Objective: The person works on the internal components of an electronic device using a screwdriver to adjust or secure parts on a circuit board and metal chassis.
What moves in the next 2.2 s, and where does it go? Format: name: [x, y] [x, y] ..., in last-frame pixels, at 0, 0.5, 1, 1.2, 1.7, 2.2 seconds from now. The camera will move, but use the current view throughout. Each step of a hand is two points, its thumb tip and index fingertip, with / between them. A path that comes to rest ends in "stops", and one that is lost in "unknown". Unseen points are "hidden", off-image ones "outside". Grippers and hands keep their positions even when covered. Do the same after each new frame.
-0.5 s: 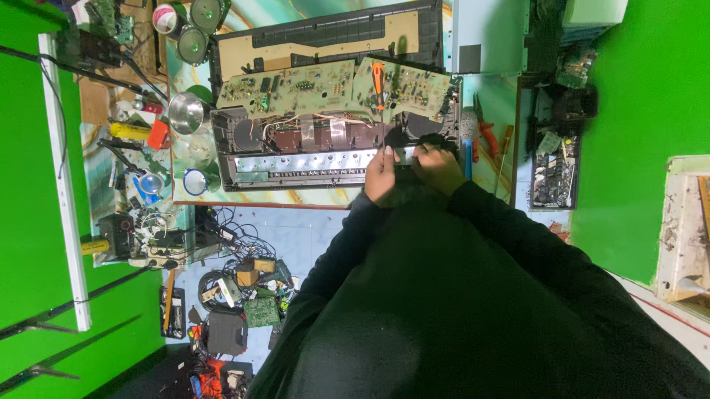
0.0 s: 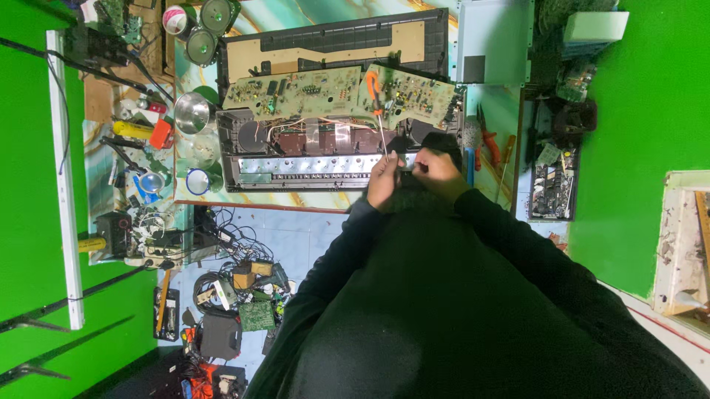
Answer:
orange and black screwdriver: [378, 113] [356, 116] [249, 203] [198, 273] [142, 380] [85, 373]
left hand: [391, 154]/[400, 166] [354, 152]/[390, 161] [270, 227]/[296, 231] [222, 288]/[247, 292] [169, 380]/[187, 374] [116, 368]/[127, 360]
right hand: [415, 168]/[418, 163] [383, 194]/[380, 183] [305, 265]/[299, 260] [258, 318]/[255, 313] [198, 396]/[191, 395] [142, 365]/[132, 370]

